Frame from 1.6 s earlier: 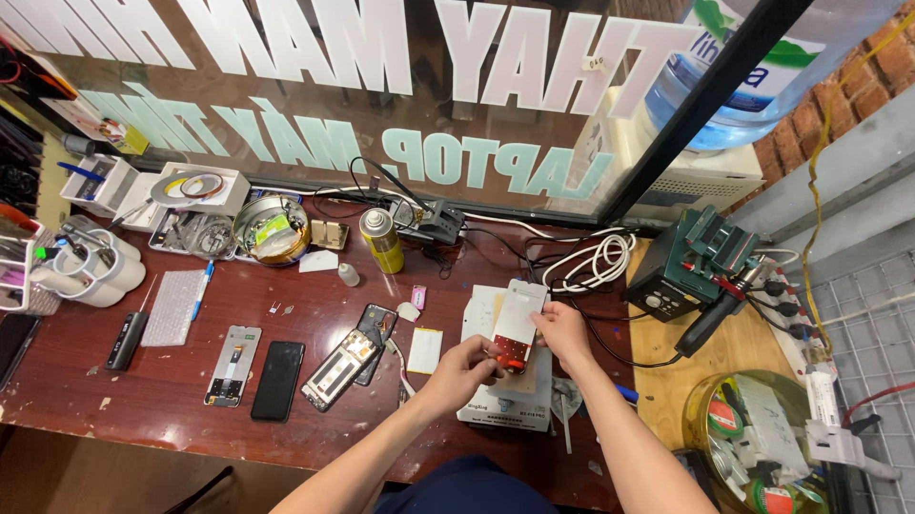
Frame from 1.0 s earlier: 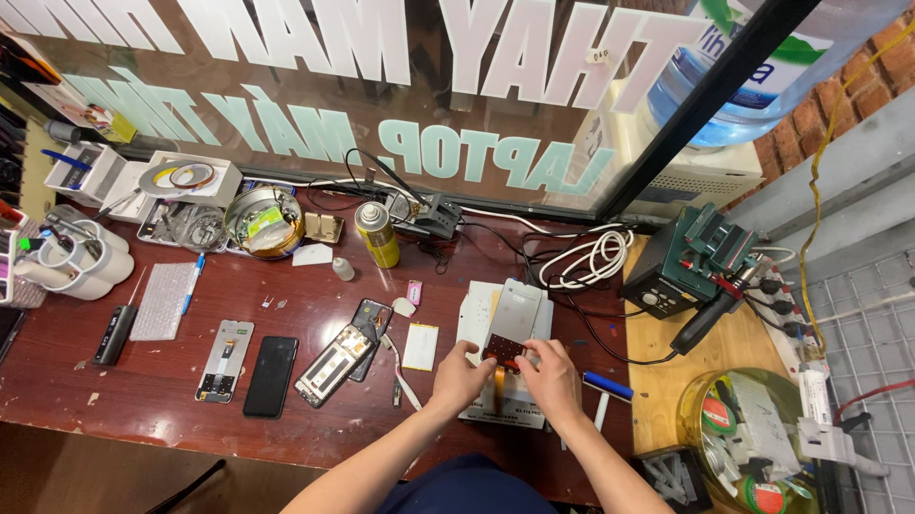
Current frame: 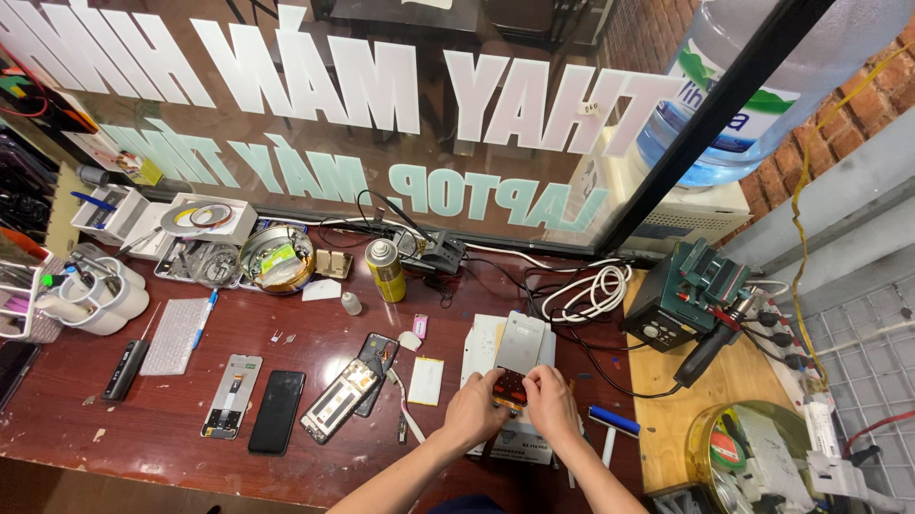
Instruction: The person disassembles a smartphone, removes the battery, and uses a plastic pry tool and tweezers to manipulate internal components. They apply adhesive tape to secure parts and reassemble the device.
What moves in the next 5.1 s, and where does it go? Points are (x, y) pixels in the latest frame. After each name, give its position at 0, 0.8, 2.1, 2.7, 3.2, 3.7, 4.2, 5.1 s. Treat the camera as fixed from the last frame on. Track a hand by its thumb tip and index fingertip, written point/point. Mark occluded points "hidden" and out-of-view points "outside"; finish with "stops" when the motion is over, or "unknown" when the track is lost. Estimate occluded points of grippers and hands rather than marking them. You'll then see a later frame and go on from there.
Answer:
wide red protective film: (510, 383) (525, 346) hidden (581, 395) (581, 395) (581, 395) hidden hidden
narrow red protective film: (513, 399) (513, 402) (512, 397) (513, 399) (514, 399) (511, 400) (514, 395) (580, 399)
left hand: (507, 409)/(501, 369) (512, 420)/(501, 370) (507, 421)/(491, 414) (504, 421)/(491, 382) (508, 421)/(493, 382) (504, 425)/(493, 380) (504, 425)/(499, 378) (504, 420)/(498, 422)
right hand: (526, 380)/(532, 380) (547, 361)/(545, 363) (577, 374)/(576, 368) (533, 409)/(539, 390) (534, 411)/(540, 394) (533, 405)/(538, 385) (528, 381)/(531, 359) (592, 393)/(597, 398)

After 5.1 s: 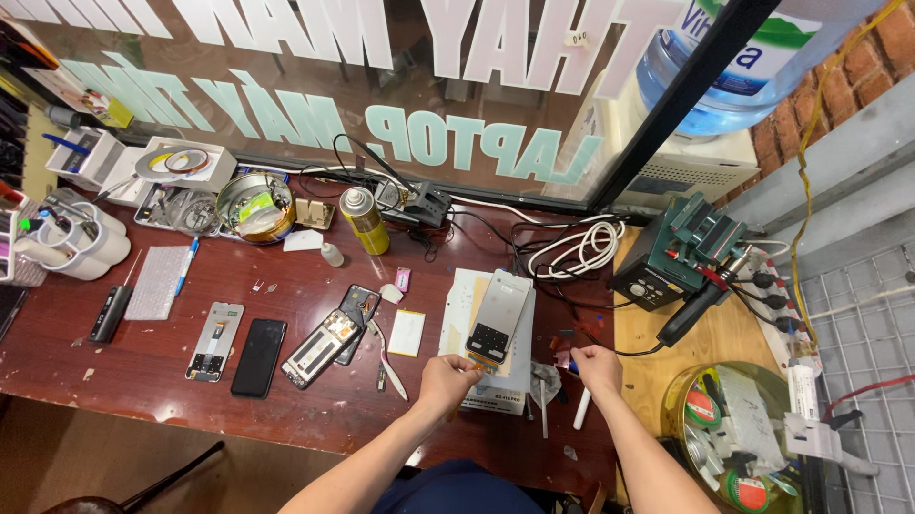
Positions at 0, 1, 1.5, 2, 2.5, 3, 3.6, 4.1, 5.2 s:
narrow red protective film: (562, 357) (589, 332) stops
left hand: (481, 373)/(474, 375) (489, 368)/(475, 376) (496, 369)/(486, 378) (496, 370)/(488, 378) (497, 371)/(486, 379) (494, 374)/(487, 386) (489, 387)/(484, 404) (478, 383)/(481, 401) (482, 390)/(477, 399)
right hand: (575, 351)/(580, 357) (498, 368)/(492, 350) (498, 362)/(489, 346) (495, 357)/(490, 348) (497, 356)/(492, 346) (495, 341)/(490, 329) (517, 330)/(517, 317) (577, 349)/(578, 341) (569, 343)/(572, 331)

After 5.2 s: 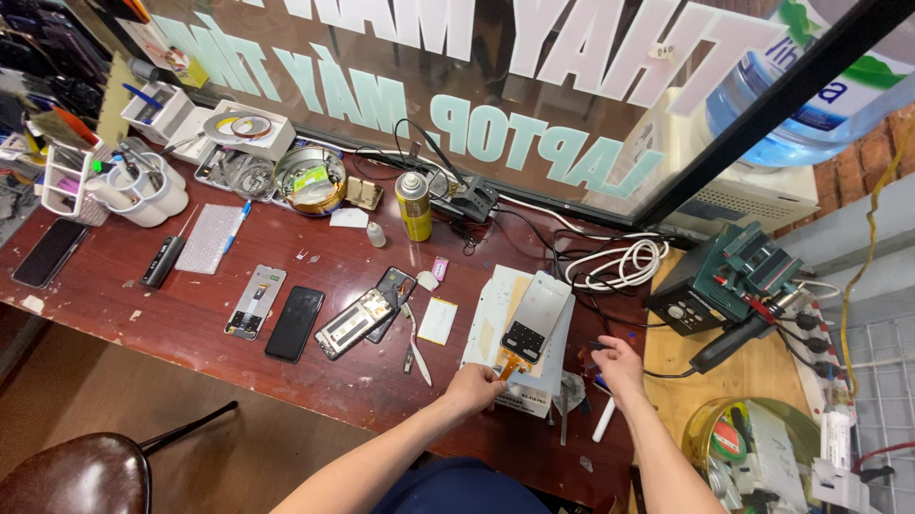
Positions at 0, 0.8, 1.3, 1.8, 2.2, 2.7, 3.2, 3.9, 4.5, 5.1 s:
silver phone display with orange flex cable: (535, 317) (531, 314) (535, 314) (510, 346) stops
left hand: (506, 385)/(500, 393) (499, 384)/(493, 381) (483, 378)/(476, 377) (369, 358)/(372, 355) (233, 367)/(237, 355) (107, 286)/(116, 292) (42, 224)/(55, 231) outside outside outside
right hand: (595, 351)/(599, 340) (524, 358)/(515, 354) (521, 364)/(517, 359) (399, 336)/(392, 325) (243, 347)/(233, 332) (113, 278)/(120, 282) (54, 218)/(61, 226) outside outside outside

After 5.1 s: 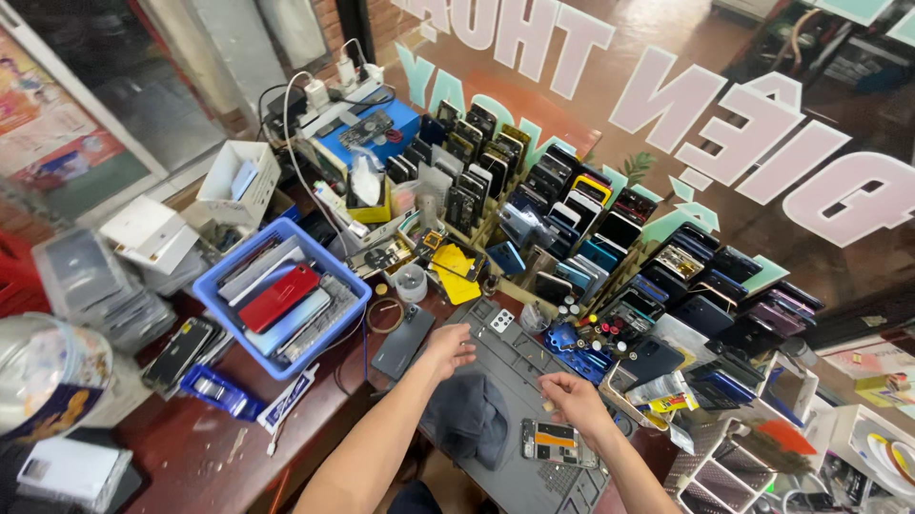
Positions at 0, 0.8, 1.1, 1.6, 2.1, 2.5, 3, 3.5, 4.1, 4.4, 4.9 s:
large gray tape roll: (886, 454) (886, 454) (886, 454) (886, 454) (886, 454) (886, 454) (886, 454) (886, 454) outside (883, 466) outside
small thin brown tape roll: outside outside outside outside outside outside outside outside outside (897, 461) outside
yellow adhesive sheet: (455, 271) (448, 270) (453, 268) (463, 263) (464, 268) (462, 270) (457, 267) (480, 271) stops
left hand: (470, 324)/(470, 325) (449, 274)/(455, 285) (456, 281)/(452, 288) (467, 300)/(463, 294) (458, 296)/(454, 288) (454, 291)/(450, 288) (449, 291)/(445, 282) (581, 352)/(580, 354) (771, 513)/outside outside (790, 475)/(791, 493)
right hand: (545, 384)/(538, 385) (517, 388)/(513, 391) (509, 390)/(505, 391) (514, 395)/(510, 393) (522, 399)/(518, 400) (528, 403)/(524, 403) (533, 407)/(529, 407) (762, 448)/(748, 447) outside/(908, 477) outside outside

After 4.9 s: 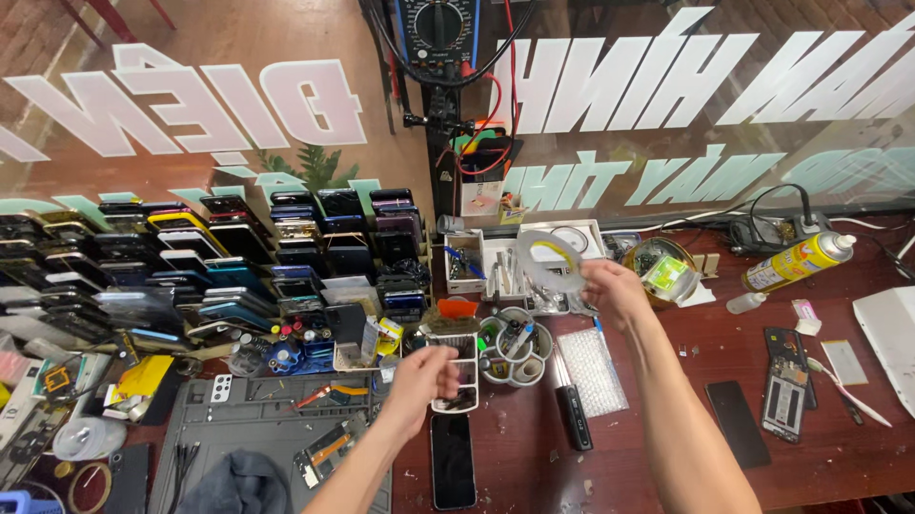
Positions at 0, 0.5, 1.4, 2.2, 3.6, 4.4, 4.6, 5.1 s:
large gray tape roll: (550, 261) (412, 400) (393, 410) (509, 381) (832, 359) (891, 341) (900, 335) outside
small black snips: hidden hidden hidden (575, 388) (914, 396) outside outside outside
left hand: (445, 347)/(461, 354) (402, 376)/(415, 386) (367, 382)/(384, 392) (498, 387)/(517, 350) (813, 322)/(808, 323) (897, 326)/(891, 355) outside outside
right hand: (586, 270)/(583, 266) (442, 398)/(421, 358) (466, 398)/(472, 387) (600, 399)/(593, 396) (885, 400)/(881, 384) outside outside outside

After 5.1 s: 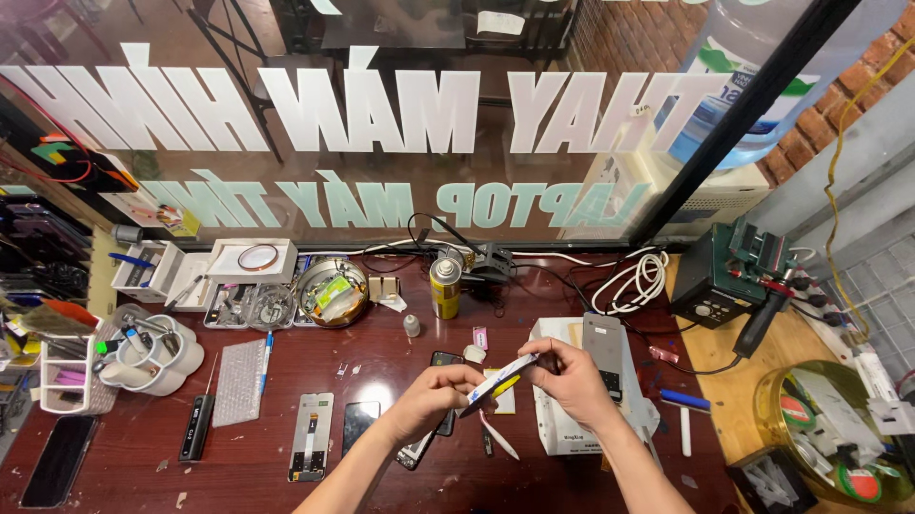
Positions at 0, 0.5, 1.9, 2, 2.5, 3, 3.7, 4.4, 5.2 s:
large gray tape roll: (496, 383) (488, 386) (448, 380) (444, 379) (437, 365) (449, 369) (499, 367) (468, 369) (435, 362)
small black snips: (548, 363) (530, 369) (483, 379) (475, 377) (466, 376) (473, 390) (534, 375) (497, 387) (476, 376)
left hand: (466, 396)/(489, 391) (471, 396)/(488, 399) (455, 410)/(452, 348) (455, 397)/(450, 342) (462, 395)/(446, 340) (470, 402)/(463, 350) (513, 398)/(508, 349) (479, 395)/(467, 344) (460, 396)/(449, 344)
right hand: (521, 371)/(517, 352) (509, 382)/(503, 362) (461, 380)/(460, 368) (457, 379)/(456, 364) (459, 380)/(457, 362) (472, 397)/(470, 370) (516, 372)/(521, 352) (472, 382)/(469, 381) (458, 377)/(465, 346)

